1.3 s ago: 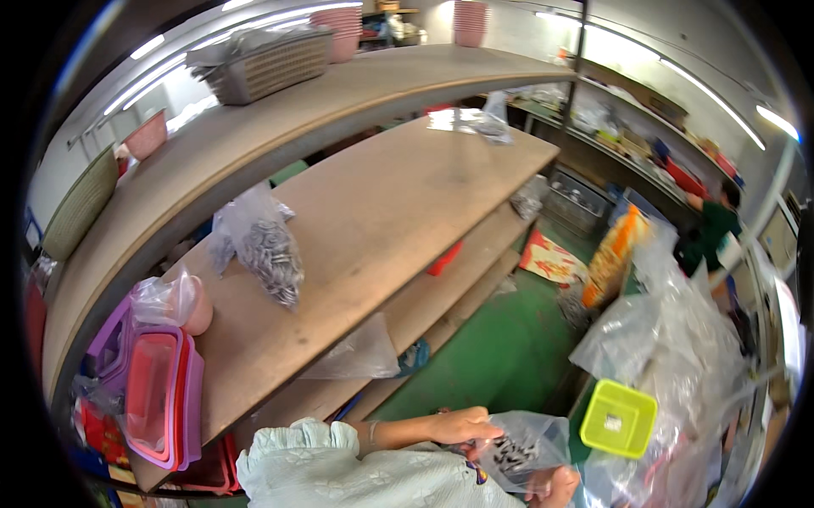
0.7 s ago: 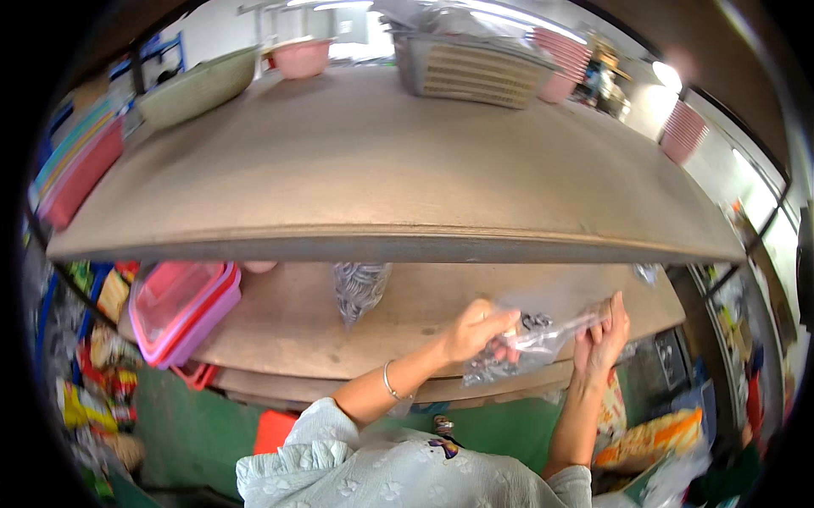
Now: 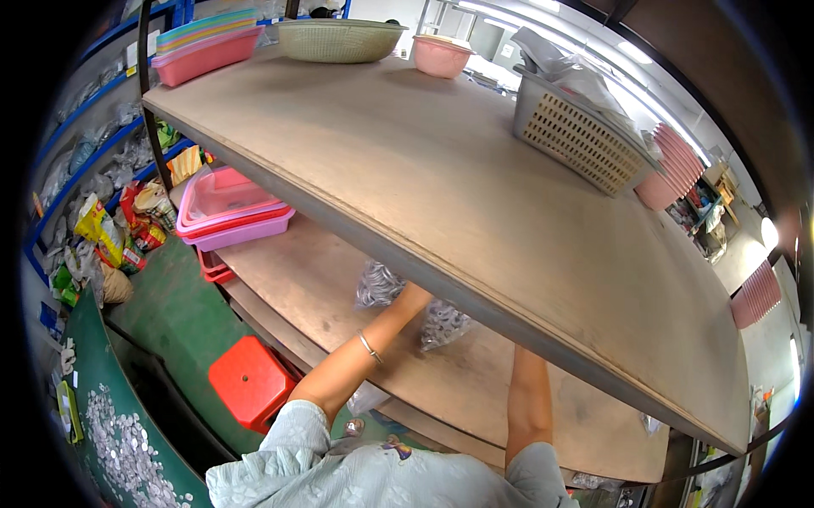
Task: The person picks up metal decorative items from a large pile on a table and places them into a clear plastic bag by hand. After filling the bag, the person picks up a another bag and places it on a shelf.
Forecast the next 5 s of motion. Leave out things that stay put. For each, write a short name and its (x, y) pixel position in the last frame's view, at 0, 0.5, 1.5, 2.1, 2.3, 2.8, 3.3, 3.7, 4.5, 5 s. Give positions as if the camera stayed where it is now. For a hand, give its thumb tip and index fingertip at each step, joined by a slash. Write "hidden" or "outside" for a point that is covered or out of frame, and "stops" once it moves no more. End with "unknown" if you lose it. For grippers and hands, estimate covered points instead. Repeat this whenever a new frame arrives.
clear plastic bag of metal pieces: (446, 324) (467, 330) (469, 344) hidden hidden hidden (464, 346) (476, 310) hidden hidden
left hand: (465, 268)/(470, 279) (471, 292)/(475, 286) (461, 317)/(462, 308) (470, 327)/(468, 319) (474, 327)/(472, 322) (464, 330)/(463, 324) (461, 323)/(458, 305) (419, 366)/(429, 343) (243, 496)/(237, 489) outside
right hand: (553, 284)/(542, 275) (531, 304)/(521, 296) (507, 308)/(502, 301) (525, 313)/(521, 305) (525, 306)/(522, 299) (524, 316)/(524, 308) (539, 325)/(544, 317) (476, 347)/(492, 333) (280, 450)/(275, 448) (213, 461)/(214, 459)

